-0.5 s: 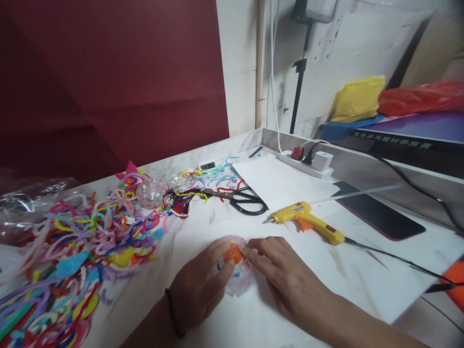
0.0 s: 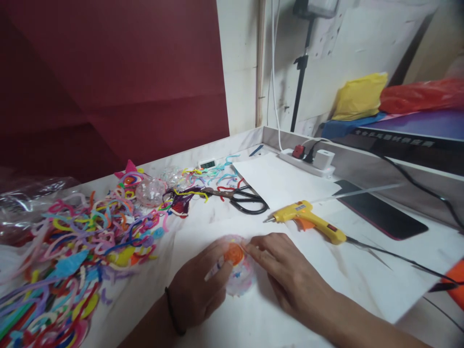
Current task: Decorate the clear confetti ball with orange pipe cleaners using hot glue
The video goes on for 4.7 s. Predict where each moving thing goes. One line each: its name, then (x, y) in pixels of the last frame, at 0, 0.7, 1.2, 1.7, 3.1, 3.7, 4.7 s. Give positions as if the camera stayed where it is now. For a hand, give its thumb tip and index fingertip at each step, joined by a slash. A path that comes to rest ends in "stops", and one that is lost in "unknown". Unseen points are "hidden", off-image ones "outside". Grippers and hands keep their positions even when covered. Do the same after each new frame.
orange pipe cleaner: (233, 254) (233, 255) (235, 256) (237, 254) (236, 252) (239, 249) (245, 246)
left hand: (220, 281)/(236, 266) (221, 280)/(235, 263) (223, 282)/(239, 263) (223, 280)/(243, 257) (231, 275)/(234, 248) (234, 273)/(245, 248) (237, 273)/(244, 244)
right hand: (266, 263)/(238, 247) (261, 272)/(238, 251) (332, 242)/(319, 226) (335, 236)/(329, 227) (263, 270)/(243, 235) (261, 279)/(248, 255) (258, 262)/(248, 257)

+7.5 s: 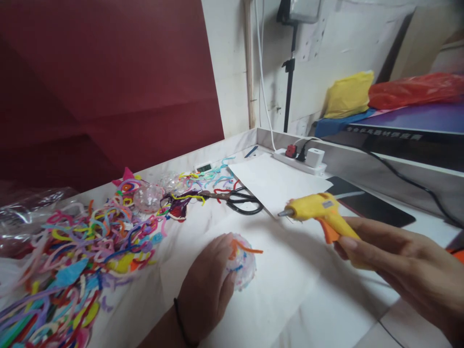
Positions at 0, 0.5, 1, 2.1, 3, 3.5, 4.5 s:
yellow hot glue gun: (321, 211) (337, 252) hidden (291, 261) (288, 254) (292, 263) (293, 260)
right hand: (340, 243)/(327, 232) (331, 285)/(328, 285) unknown

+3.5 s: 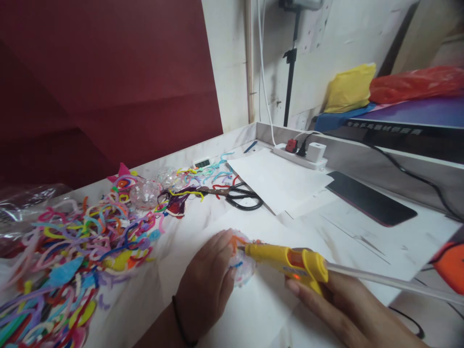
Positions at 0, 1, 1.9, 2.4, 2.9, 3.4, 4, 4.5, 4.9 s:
yellow hot glue gun: (297, 262) (298, 258) (299, 207) stops
left hand: (229, 269)/(238, 247) (229, 270)/(238, 247) (229, 270)/(237, 247) (229, 270)/(237, 246) (228, 270)/(237, 247) (227, 266)/(238, 247) (228, 267)/(237, 247) (227, 268)/(236, 245) (236, 276)/(236, 247)
right hand: (288, 282)/(282, 281) (287, 275)/(281, 278) (290, 217)/(296, 221) (288, 226)/(280, 224) (255, 253)/(251, 264) (256, 268)/(243, 273) (254, 268)/(242, 273) (242, 262)/(243, 270) (239, 262)/(245, 273)

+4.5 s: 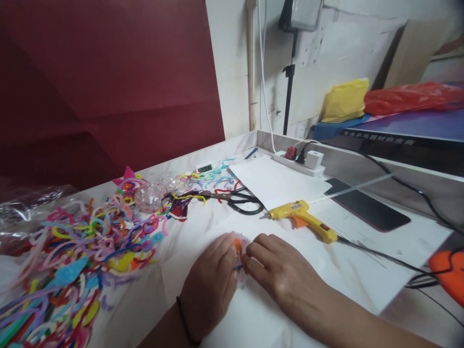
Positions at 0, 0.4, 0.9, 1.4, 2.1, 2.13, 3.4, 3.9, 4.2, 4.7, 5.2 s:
left hand: (231, 268)/(239, 246) (240, 277)/(240, 248) (233, 265)/(239, 247) (230, 263)/(240, 246) stops
right hand: (246, 261)/(246, 270) (243, 261)/(248, 273) (243, 257)/(247, 273) (252, 256)/(236, 252) (245, 251)/(237, 255) (243, 251)/(237, 255) (241, 249)/(239, 258) (240, 254)/(239, 266) (243, 246)/(246, 262) (241, 248)/(245, 263) (242, 246)/(244, 258)

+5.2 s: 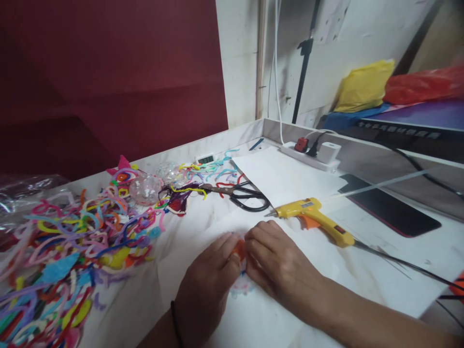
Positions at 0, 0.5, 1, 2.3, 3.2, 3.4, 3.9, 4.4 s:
left hand: (233, 266)/(244, 255) (233, 266)/(244, 252) (237, 269)/(245, 258) (232, 268)/(244, 256) (235, 263)/(243, 256) (236, 264)/(243, 257) (234, 269)/(244, 257) (231, 268)/(238, 241)

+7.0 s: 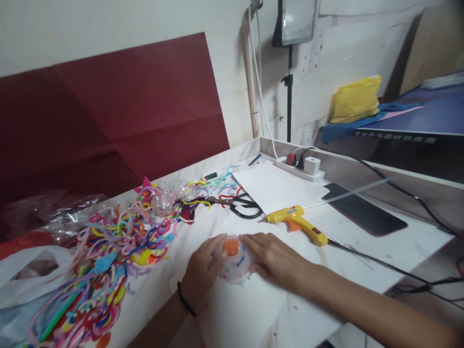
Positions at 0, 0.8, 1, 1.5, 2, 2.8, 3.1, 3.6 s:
left hand: (225, 251)/(228, 236) (228, 256)/(229, 235) (227, 253)/(228, 232) (222, 254)/(229, 234) (230, 256)/(232, 237) (230, 262)/(232, 240) (231, 261)/(235, 239) (234, 261)/(236, 237)

